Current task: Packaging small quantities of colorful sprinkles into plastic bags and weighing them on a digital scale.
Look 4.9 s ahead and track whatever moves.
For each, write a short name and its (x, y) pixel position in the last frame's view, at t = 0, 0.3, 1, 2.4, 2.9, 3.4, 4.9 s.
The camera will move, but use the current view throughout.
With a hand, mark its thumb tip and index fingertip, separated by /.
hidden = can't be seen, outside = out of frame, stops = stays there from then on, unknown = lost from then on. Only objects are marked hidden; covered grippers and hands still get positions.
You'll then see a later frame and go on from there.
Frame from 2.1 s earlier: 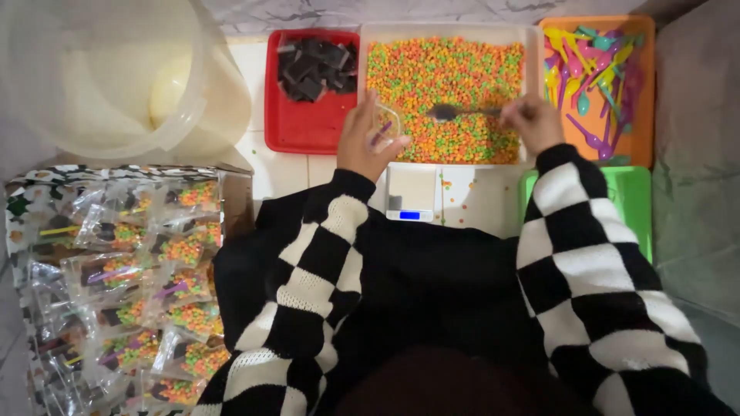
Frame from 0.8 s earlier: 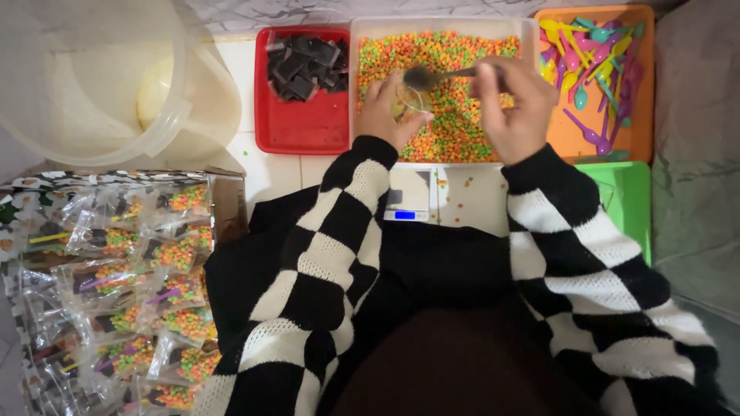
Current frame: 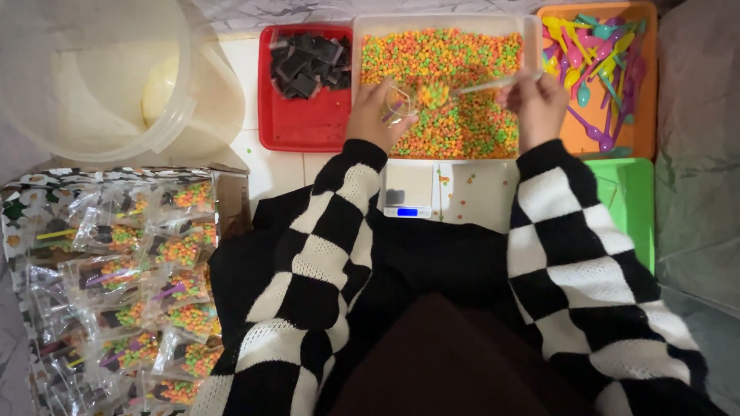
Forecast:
metal spoon: (468, 89) (464, 69) (466, 118) (484, 81) (469, 53) (464, 133) (464, 133)
small clear plastic bag: (398, 105) (412, 103) (401, 98) (405, 87) (406, 86) (405, 109) (479, 187)
left hand: (412, 119)/(388, 79) (429, 117)/(404, 75) (415, 108)/(390, 76) (426, 97)/(392, 61) (426, 99)/(395, 60) (428, 120)/(400, 83) (384, 229)/(391, 204)
right hand: (526, 75)/(518, 78) (517, 43)/(507, 50) (496, 108)/(489, 114) (545, 77)/(537, 79) (505, 44)/(497, 45) (490, 119)/(513, 93) (505, 195)/(509, 192)

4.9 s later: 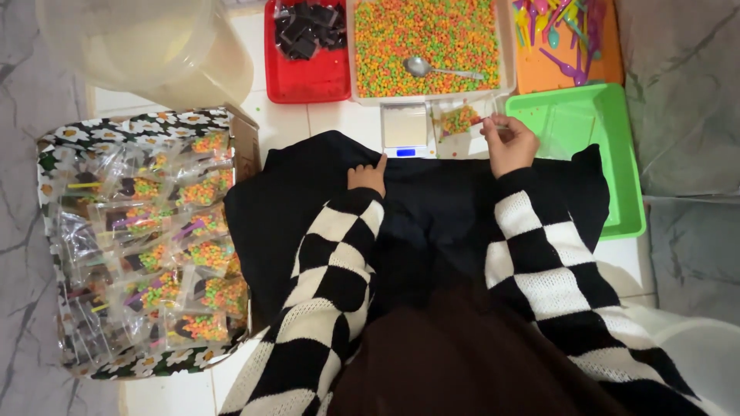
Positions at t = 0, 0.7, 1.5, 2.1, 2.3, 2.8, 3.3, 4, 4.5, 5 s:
small clear plastic bag: (460, 119) (459, 117) (458, 118) (456, 117) (456, 116) (453, 115) (409, 121) (406, 119) (415, 121) (330, 120)
left hand: (378, 179)/(384, 155) (378, 175)/(386, 154) (398, 207)/(385, 187) (402, 204)/(393, 183) (402, 204)/(393, 183) (401, 205)/(392, 183) (403, 204)/(392, 181) (399, 203)/(388, 181) (398, 190)/(386, 152) (352, 131)/(323, 97)
right hand: (486, 123)/(489, 120) (485, 120)/(487, 118) (484, 121)/(487, 119) (485, 118)/(487, 116) (484, 117)/(487, 114) (482, 116)/(484, 114) (440, 123)/(449, 116) (472, 112)/(476, 100) (434, 125)/(441, 121) (336, 84)/(333, 59)

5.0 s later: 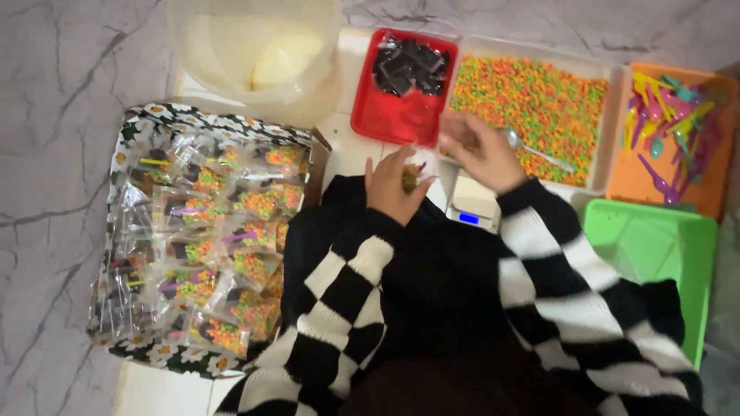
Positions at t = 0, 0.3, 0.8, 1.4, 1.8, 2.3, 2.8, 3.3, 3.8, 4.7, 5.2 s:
small clear plastic bag: (414, 171) (398, 180) (401, 178) (518, 241) (557, 314) (558, 352) (583, 385) (559, 374) (502, 369) (142, 324) (153, 279)
dark sauce sachet: hidden hidden (429, 74) (524, 244) (584, 325) (560, 349) (576, 384) (563, 373) hidden hidden hidden
left hand: (432, 186)/(414, 148) (419, 194)/(391, 161) (422, 192)/(394, 154) (513, 239)/(523, 200) (552, 309)/(572, 272) (576, 371)/(549, 320) (577, 377)/(576, 353) (565, 371)/(568, 359) (535, 392)/(530, 378) (91, 348)/(97, 334) (110, 292)/(107, 286)
right hand: (437, 143)/(439, 119) (416, 99)/(408, 89) (433, 80)/(430, 74) (538, 261)/(525, 263) (590, 331)/(587, 331) (545, 386)/(569, 360) (590, 374)/(636, 374) (580, 356)/(595, 362) (543, 356)/(553, 351) (426, 312)/(420, 279) (463, 284)/(461, 259)

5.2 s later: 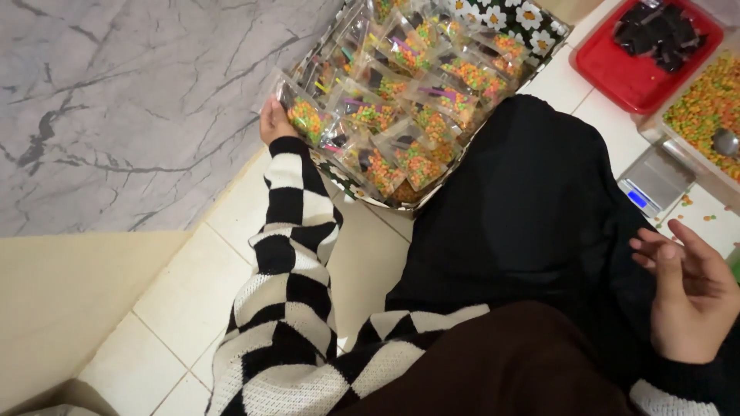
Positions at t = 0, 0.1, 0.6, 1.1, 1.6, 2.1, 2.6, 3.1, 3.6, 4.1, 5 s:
small clear plastic bag: hidden hidden hidden hidden (735, 404) outside outside outside outside outside outside
left hand: (275, 104)/(273, 98) (285, 102)/(281, 96) (309, 96)/(280, 83) (729, 265)/outside (720, 288)/outside outside outside outside outside outside outside
right hand: (667, 248)/(675, 225) (664, 247)/(671, 226) (715, 247)/(723, 223) outside outside outside outside outside outside outside outside

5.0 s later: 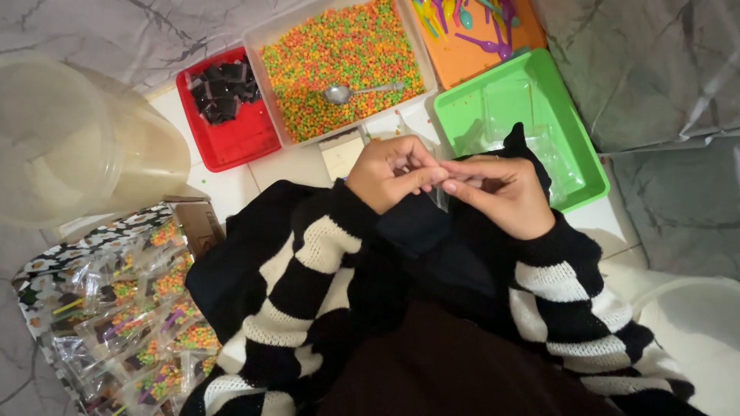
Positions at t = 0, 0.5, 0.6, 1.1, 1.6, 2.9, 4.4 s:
metal spoon: (363, 90) (363, 90) (363, 90) (363, 90) (363, 90) (358, 78) (351, 20)
small clear plastic bag: (441, 187) (440, 163) (446, 148) (423, 111) (401, 121) (328, 115) (293, 83)
purple plastic spoon: (481, 43) (481, 43) (481, 43) (481, 43) hidden (333, 122) (302, 94)
left hand: (440, 174)/(435, 170) (429, 160)/(422, 147) (459, 207)/(445, 99) (454, 136)/(432, 67) (425, 141)/(392, 86) (364, 125)/(313, 79) (320, 87)/(276, 57)
right hand: (451, 191)/(448, 167) (460, 144)/(460, 146) (457, 147)/(460, 143) (491, 54)/(491, 48) (488, 39)/(488, 40) (388, 70)/(387, 55) outside

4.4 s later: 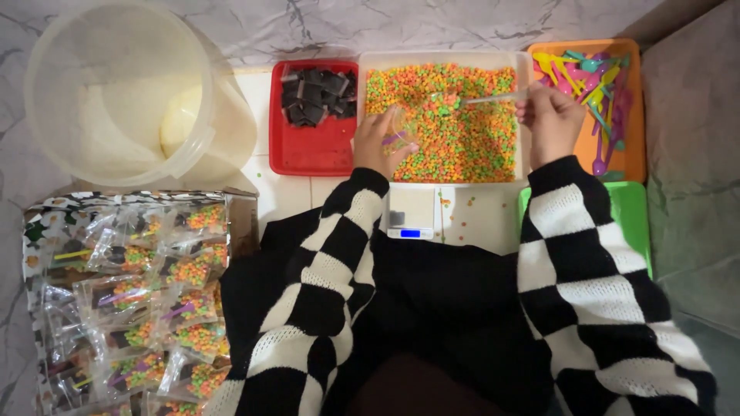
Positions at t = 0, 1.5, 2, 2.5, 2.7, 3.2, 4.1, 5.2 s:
metal spoon: (480, 101) (455, 109) (460, 145) (470, 109) (454, 106) (453, 148) (479, 98) hidden
small clear plastic bag: (397, 132) (405, 128) (392, 126) (395, 131) (400, 130) (392, 130) (397, 128) (409, 208)
purple plastic spoon: (393, 139) (392, 135) (382, 138) (383, 138) (387, 137) hidden hidden (404, 218)
left hand: (419, 146)/(394, 103) (421, 152)/(394, 105) (413, 134)/(389, 106) (415, 145)/(385, 104) (419, 150)/(394, 105) (410, 136)/(388, 109) (420, 143)/(387, 104) (415, 228)/(395, 197)
right hand: (536, 87)/(528, 94) (495, 90)/(487, 98) (473, 137)/(472, 140) (524, 98)/(517, 106) (502, 87)/(492, 93) (469, 139)/(464, 147) (527, 95)/(507, 99) (442, 195)/(437, 190)

